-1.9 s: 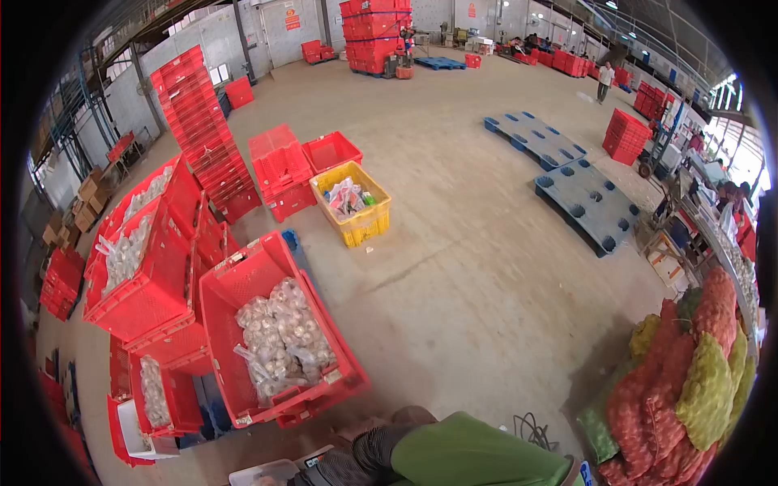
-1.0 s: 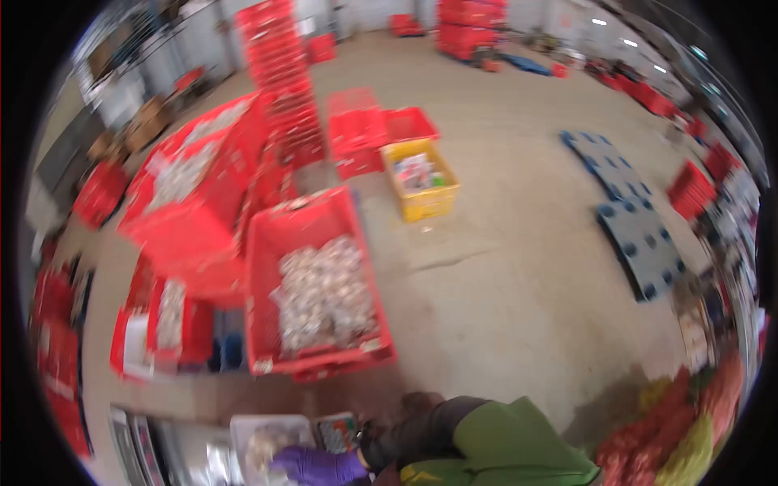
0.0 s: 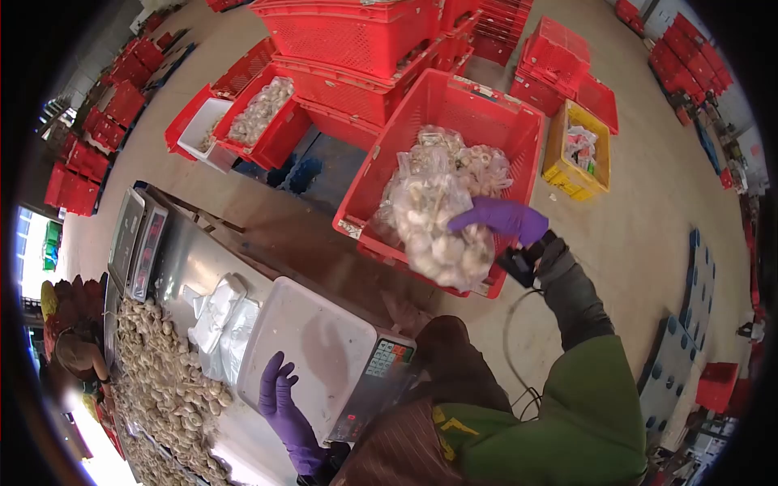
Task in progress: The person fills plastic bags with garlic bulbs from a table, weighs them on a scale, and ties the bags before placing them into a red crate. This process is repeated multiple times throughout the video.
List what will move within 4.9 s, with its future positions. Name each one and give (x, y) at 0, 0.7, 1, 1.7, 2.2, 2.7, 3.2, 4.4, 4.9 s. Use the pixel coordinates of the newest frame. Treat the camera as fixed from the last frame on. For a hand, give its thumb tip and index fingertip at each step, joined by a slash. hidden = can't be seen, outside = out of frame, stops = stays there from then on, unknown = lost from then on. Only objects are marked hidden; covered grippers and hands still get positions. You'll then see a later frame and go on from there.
clear plastic garlic bag: hidden (230, 352) (234, 348) (202, 414) (203, 450) (251, 413) (222, 429) outside (264, 466)
left hand: (282, 378)/(277, 359) (216, 356)/(212, 351) (212, 346)/(213, 343) (179, 458)/(173, 448) (211, 470)/(206, 467) (173, 450)/(178, 451) (227, 481)/(215, 484) outside (261, 485)/(259, 479)
right hand: (459, 223)/(445, 210) (267, 196)/(271, 192) (212, 318)/(199, 311) (189, 390)/(190, 381) (202, 454)/(208, 449) (230, 406)/(240, 389) (210, 422)/(213, 414) (235, 458)/(226, 455) (250, 437)/(248, 436)

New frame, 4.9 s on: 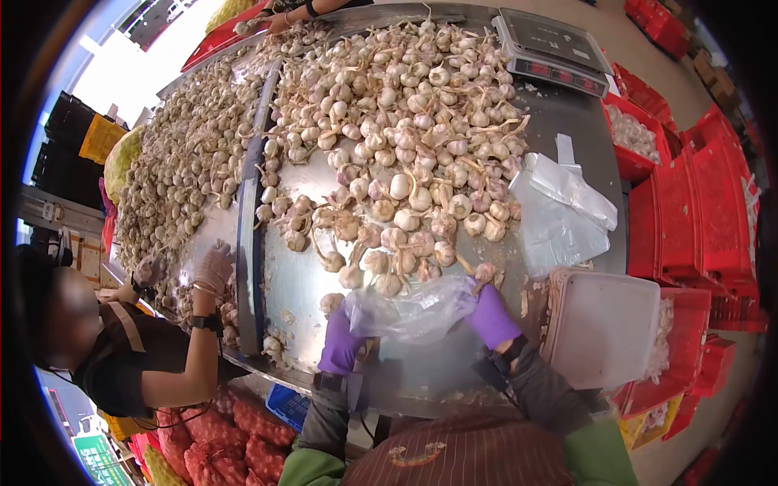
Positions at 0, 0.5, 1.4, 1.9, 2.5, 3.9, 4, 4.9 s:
clear plastic garlic bag: (408, 310) (409, 186) (650, 344) (665, 337) (666, 353) (664, 340) (671, 340) (689, 350)
handful of garlic bulbs: hidden hidden (519, 225) (505, 236) hidden hidden hidden hidden
garlic bulb: hidden hidden hidden hidden hidden (366, 239) (382, 232) hidden
left hand: (370, 317)/(371, 307) (350, 182)/(349, 166) (532, 243)/(528, 212) (523, 249)/(509, 221) (645, 351)/(650, 337) (387, 239)/(354, 233) (405, 237)/(373, 226) (681, 334)/(688, 313)
right hand: (467, 286)/(458, 280) (460, 152)/(456, 150) (693, 332)/(685, 325) (702, 316)/(693, 312) (704, 351)/(698, 342) (713, 348)/(708, 337) (714, 347)/(709, 336) (723, 363)/(722, 356)

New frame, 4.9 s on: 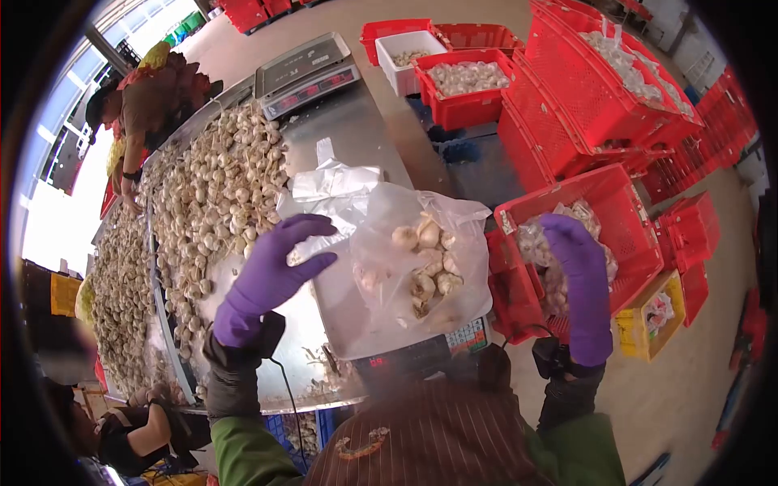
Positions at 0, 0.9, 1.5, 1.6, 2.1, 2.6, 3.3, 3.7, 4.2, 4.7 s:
clear plastic garlic bag: (421, 261) (372, 280) (344, 303) (378, 303) (398, 290) (400, 301) (402, 285) (388, 299) (388, 293) (554, 292)
left hand: (330, 258)/(331, 232) (262, 283)/(266, 262) (361, 333)/(351, 301) (361, 290)/(357, 261) (316, 266)/(322, 278) (395, 289)/(387, 282) (374, 285)/(376, 267) (343, 257)/(350, 253) (280, 272)/(283, 253) (337, 259)/(343, 252)
right hand: (551, 237)/(550, 229) (488, 216)/(451, 201) (374, 316)/(369, 305) (389, 291)/(361, 277) (452, 295)/(457, 288) (390, 272)/(380, 270) (389, 306)/(393, 289) (404, 305)/(401, 291) (436, 250)/(428, 251) (589, 296)/(595, 293)

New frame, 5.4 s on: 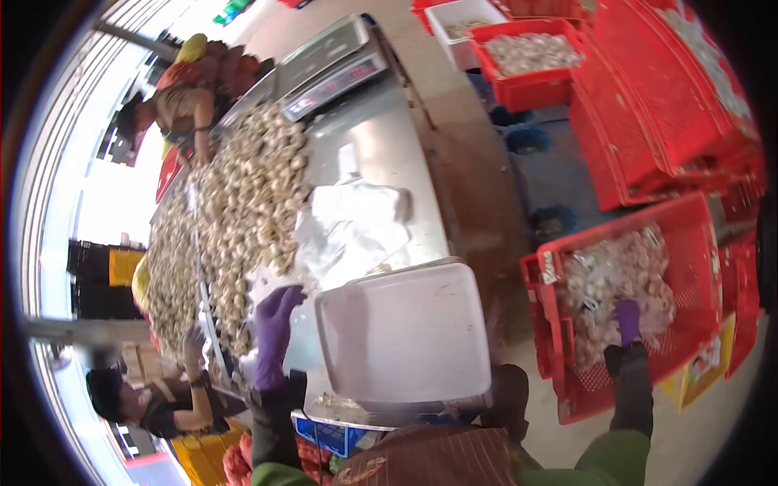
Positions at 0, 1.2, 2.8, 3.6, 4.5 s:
clear plastic garlic bag: hidden (302, 365) (250, 320) (265, 368) (208, 270)
left hand: (294, 291)/(299, 288) (193, 315)/(200, 311) (203, 325)/(206, 331) (237, 376)/(239, 367) (186, 284)/(190, 275)
right hand: (609, 316)/(610, 307) (346, 227)/(342, 202) (269, 309)/(272, 313) (256, 355)/(259, 340) (189, 242)/(191, 241)

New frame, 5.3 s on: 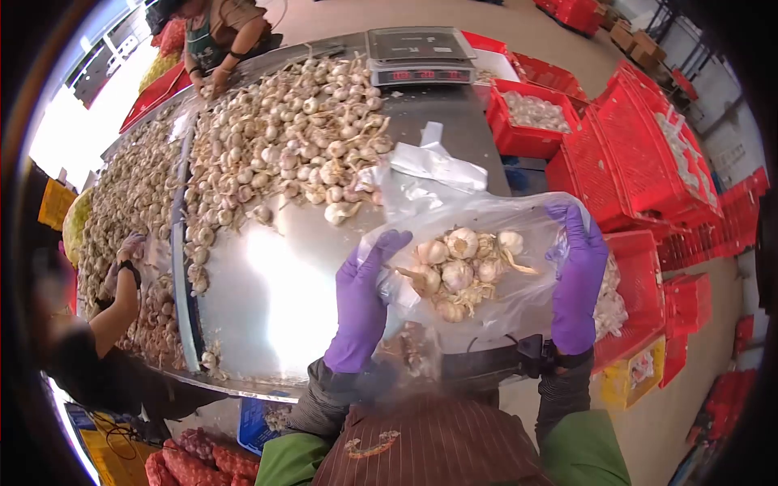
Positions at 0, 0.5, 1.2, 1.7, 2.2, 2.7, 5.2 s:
clear plastic garlic bag: (472, 270) (524, 284) (539, 277) (535, 282) (589, 273) (569, 289) (650, 264)
left hand: (376, 247)/(392, 233) (383, 277)/(391, 258) (542, 309)/(545, 282) (470, 278)/(448, 264) (600, 291)/(608, 272) (584, 268)/(580, 259) (586, 284)/(575, 277)
right hand: (566, 210)/(554, 204) (628, 297)/(617, 289) (619, 282)/(604, 276) (599, 280)/(590, 281) (591, 300)/(583, 261) (595, 282)/(595, 261) (653, 291)/(642, 285)

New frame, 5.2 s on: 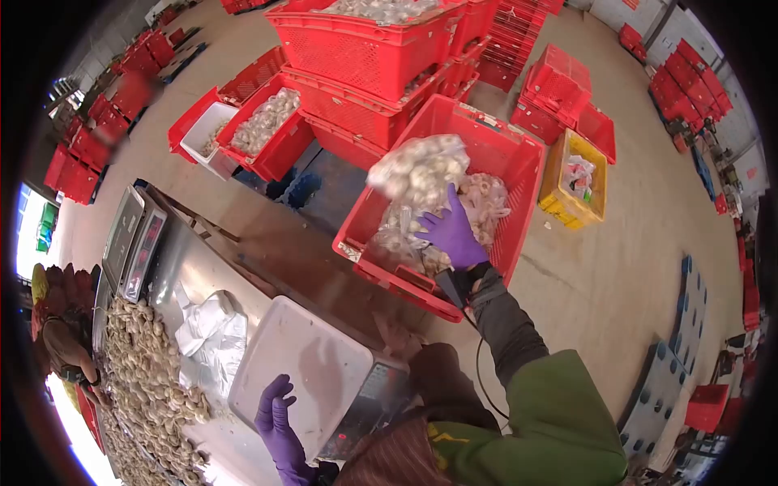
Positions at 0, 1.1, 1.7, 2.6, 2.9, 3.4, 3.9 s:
clear plastic bag: hidden (162, 417) (171, 473) (266, 328) (238, 350) (211, 390) (205, 388)
left hand: (273, 399)/(277, 381) (158, 441)/(159, 435) outside/(176, 485) (117, 396)/(114, 403) (141, 409)/(140, 409) (199, 474)/(189, 473) (204, 434)/(183, 425)
right hand: (448, 201)/(436, 198) (214, 336)/(194, 326) (159, 457)/(163, 463) (256, 319)/(278, 317) (223, 343)/(245, 332) (198, 396)/(220, 377) (221, 402)/(219, 388)

